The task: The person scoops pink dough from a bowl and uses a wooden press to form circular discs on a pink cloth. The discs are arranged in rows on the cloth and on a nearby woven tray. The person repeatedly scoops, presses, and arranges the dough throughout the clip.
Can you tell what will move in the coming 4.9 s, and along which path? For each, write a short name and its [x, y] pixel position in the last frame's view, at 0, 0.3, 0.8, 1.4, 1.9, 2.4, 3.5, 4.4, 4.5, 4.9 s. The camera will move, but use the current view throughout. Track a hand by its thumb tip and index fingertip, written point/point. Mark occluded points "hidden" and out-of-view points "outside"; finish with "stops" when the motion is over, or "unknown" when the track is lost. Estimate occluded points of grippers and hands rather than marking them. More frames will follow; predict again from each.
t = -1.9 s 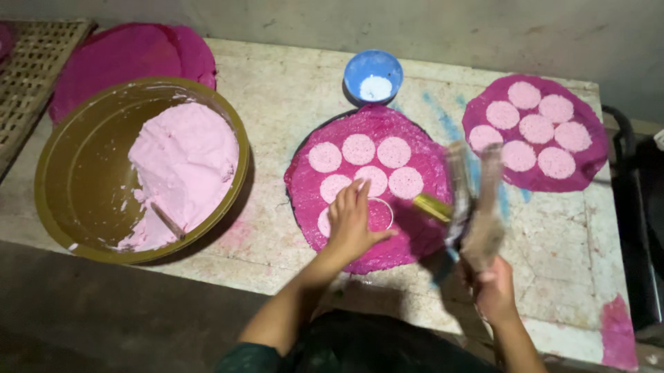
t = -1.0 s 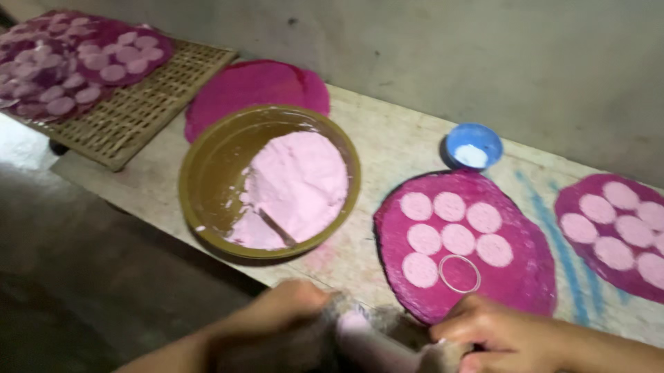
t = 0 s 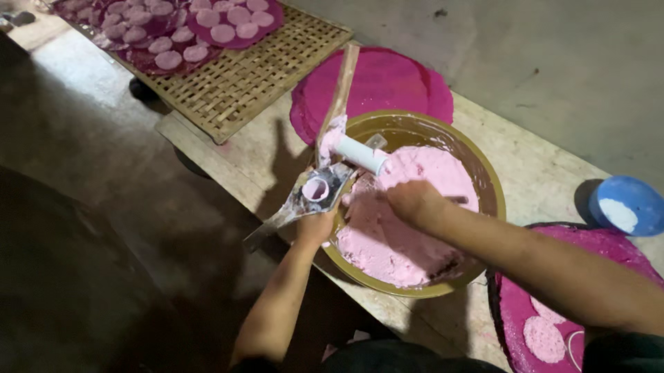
wooden dough press with brass nozzle: [326, 181] [332, 184] [329, 172] [400, 208] [359, 198] [379, 186] [391, 223] [526, 312] [548, 337] outside
thin dough spatula: [431, 199] [388, 183] [386, 231] [500, 212] [435, 218] [424, 224] [475, 255] [387, 218] stops
left hand: [338, 195]/[331, 180] [345, 192]/[330, 171] [341, 187]/[330, 172] [404, 217]/[398, 176] [369, 210]/[359, 182] [380, 205]/[361, 165] [388, 232]/[388, 201] [476, 340]/[489, 308] [499, 348]/[498, 334] outside
right hand: [395, 201]/[398, 202] [360, 189]/[361, 190] [398, 243]/[384, 230] [482, 229]/[472, 215] [476, 252]/[460, 218] [438, 253]/[433, 229] [426, 252]/[421, 236] outside/[604, 224] [656, 363]/outside outside

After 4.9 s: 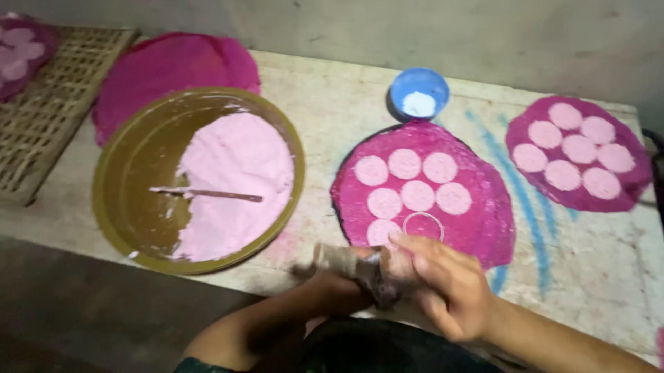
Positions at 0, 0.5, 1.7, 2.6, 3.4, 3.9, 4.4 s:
wooden dough press with brass nozzle: [382, 275] [516, 208] [609, 234] [601, 252] [480, 227] [432, 219] [402, 208]
round pink cloth with dough discs: [421, 202] [427, 196] [420, 200] [420, 218] stops
round black tray lined with pink cloth: [419, 202] [426, 197] [417, 199] [420, 215] stops
left hand: [396, 276]/[394, 251] [382, 236]/[359, 215] [344, 213]/[342, 208] [364, 157]/[367, 146] [396, 194]/[407, 183] [357, 179]/[365, 160] [329, 169]/[339, 166]
right hand: [411, 296]/[412, 253] [543, 295]/[506, 239] [570, 304]/[557, 253] [548, 317]/[546, 271] [497, 292]/[471, 255] [486, 235]/[473, 264] [433, 210]/[429, 245]

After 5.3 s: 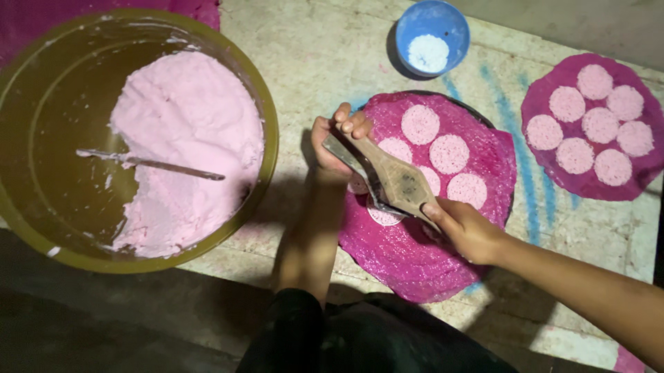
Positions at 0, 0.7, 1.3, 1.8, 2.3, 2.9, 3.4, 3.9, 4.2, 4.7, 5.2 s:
wooden dough press with brass nozzle: [396, 186] [413, 187] [493, 220] [513, 241] [564, 267] [537, 241] [447, 248] [422, 237] [435, 231] [416, 227] [425, 223]
white ring mold: [386, 207] [386, 207] [392, 205] [399, 210] [426, 252] [412, 247] stops
left hand: [328, 121]/[337, 123] [343, 123]/[353, 122] [389, 231]/[392, 183] [393, 231]/[402, 179] [420, 275]/[422, 222] [353, 232]/[326, 200] [345, 172]/[401, 153] [328, 172]/[347, 183] [356, 177]/[366, 184] [337, 167]/[350, 178] [346, 163]/[359, 173]
right hand: [428, 205]/[422, 217] [442, 200]/[439, 216] [527, 268]/[473, 235] [533, 296]/[498, 265] [572, 323]/[528, 287] [552, 291]/[517, 260] [476, 246]/[461, 275] [450, 234]/[459, 268] [461, 233]/[468, 252] [440, 231]/[443, 248] [448, 223]/[454, 242]

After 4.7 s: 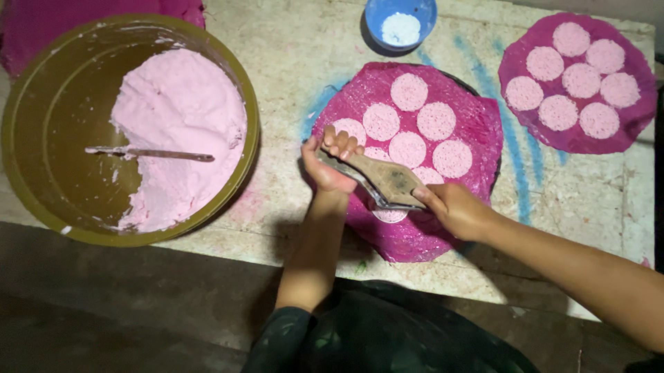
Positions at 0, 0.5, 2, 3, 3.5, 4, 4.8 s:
wooden dough press with brass nozzle: [388, 183] [396, 180] [452, 116] [269, 66] stops
white ring mold: [389, 205] [389, 205] [315, 205] [299, 220] stops
round pink cloth with dough discs: [406, 160] [406, 160] [406, 160] [406, 160] [391, 158] [400, 156] [572, 169]
left hand: [314, 138]/[327, 147] [323, 134]/[336, 143] [327, 226]/[311, 174] [302, 164]/[300, 143] [317, 123]/[316, 98] [333, 109]/[329, 104] [529, 77]/[524, 74]
right hand: [416, 190]/[424, 209] [424, 183]/[435, 203] [480, 169]/[455, 175] [412, 93]/[420, 85] [456, 182]/[471, 179] [466, 169]/[476, 171] outside

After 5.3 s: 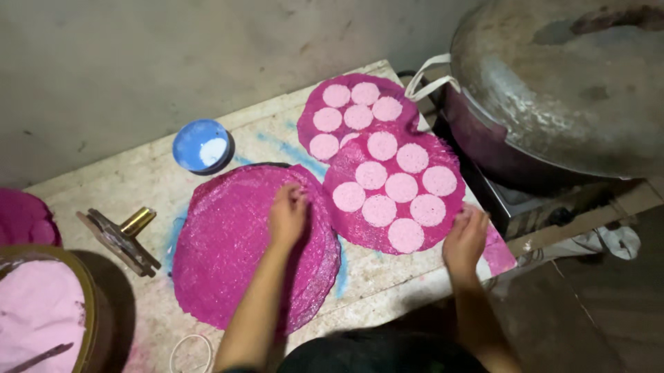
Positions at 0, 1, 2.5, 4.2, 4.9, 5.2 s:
olive basin of pink dough: [26, 321] [26, 321] outside outside stops
stack of round pink cloths: [23, 220] [23, 220] [23, 220] outside [202, 234] [234, 251]
round black tray lined with pink cloth: [256, 247] [267, 251] [184, 231] [184, 231] [184, 231] hidden
left hand: [300, 200]/[295, 190] [205, 283]/[171, 271] outside outside [125, 287]/[129, 262] [172, 287]/[152, 271]
right hand: [462, 219]/[463, 211] [324, 256]/[336, 249] outside outside [258, 206]/[279, 177] [300, 246]/[312, 233]

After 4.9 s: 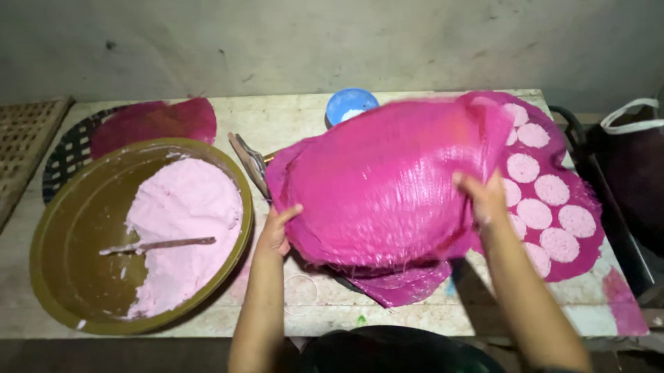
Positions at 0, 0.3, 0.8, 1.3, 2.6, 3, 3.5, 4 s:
wooden dough press with brass nozzle: [252, 165] [252, 165] [252, 165] [252, 165] [440, 198] [451, 216] [421, 224] [266, 315]
white ring mold: [301, 290] [301, 290] [301, 290] [278, 295] [327, 234] [332, 226] [337, 231] [263, 240]
stack of round pink cloths: [386, 184] [377, 215] [379, 219] [359, 215] stops
left hand: [301, 206]/[297, 188] [317, 223]/[299, 204] [312, 223]/[297, 204] [275, 272]/[258, 259] [322, 241]/[315, 230] [345, 270]/[353, 255] [335, 259]/[335, 235] [293, 297]/[297, 263]
right hand: [455, 177]/[472, 159] [437, 232]/[446, 225] [442, 254]/[450, 246] [362, 221]/[376, 194] [443, 233]/[435, 234] [453, 253]/[443, 250] [429, 264]/[423, 255] [272, 318]/[275, 261]

